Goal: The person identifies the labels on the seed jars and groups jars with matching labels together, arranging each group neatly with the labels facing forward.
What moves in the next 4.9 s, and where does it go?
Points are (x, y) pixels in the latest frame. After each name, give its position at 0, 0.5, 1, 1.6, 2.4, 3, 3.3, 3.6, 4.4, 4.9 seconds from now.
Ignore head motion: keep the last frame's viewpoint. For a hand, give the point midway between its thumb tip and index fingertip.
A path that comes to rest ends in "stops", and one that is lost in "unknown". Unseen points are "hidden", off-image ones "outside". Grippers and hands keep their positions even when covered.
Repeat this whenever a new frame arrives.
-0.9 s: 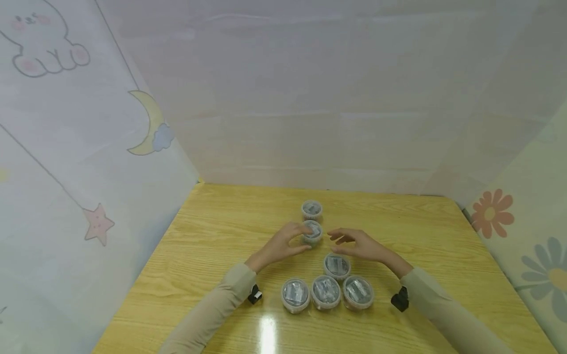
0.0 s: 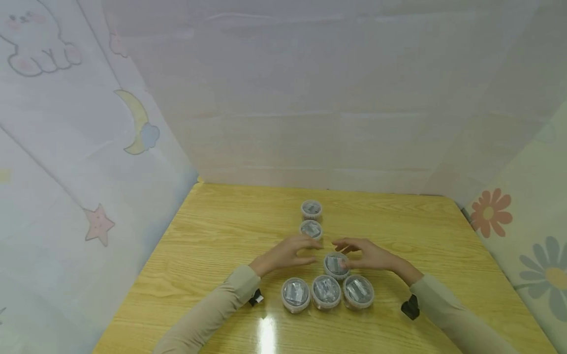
clear seed jar with teal label: (337, 266) (337, 266) (337, 265) (335, 257) (330, 250) (327, 246) (324, 244) (321, 240) (319, 233) (317, 226)
left hand: (325, 257) (330, 263) (331, 267) (333, 257) (332, 255) (328, 249) (326, 246) (322, 241) (319, 233) (317, 225)
right hand: (344, 255) (343, 262) (342, 265) (340, 254) (336, 247) (333, 242) (332, 240) (328, 236) (328, 227) (328, 224)

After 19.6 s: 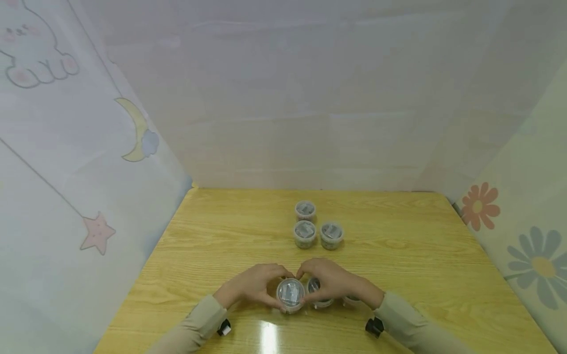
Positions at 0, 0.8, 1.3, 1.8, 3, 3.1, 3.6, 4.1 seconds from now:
clear seed jar with red label: (291, 295) (293, 284) (295, 276) (297, 267) (309, 249) (311, 247) (311, 246) (309, 243)
left hand: (295, 297) (298, 287) (301, 277) (303, 269) (312, 247) stops
right hand: (304, 293) (306, 284) (309, 275) (311, 266) (322, 250) (323, 248) (324, 244) (323, 243)

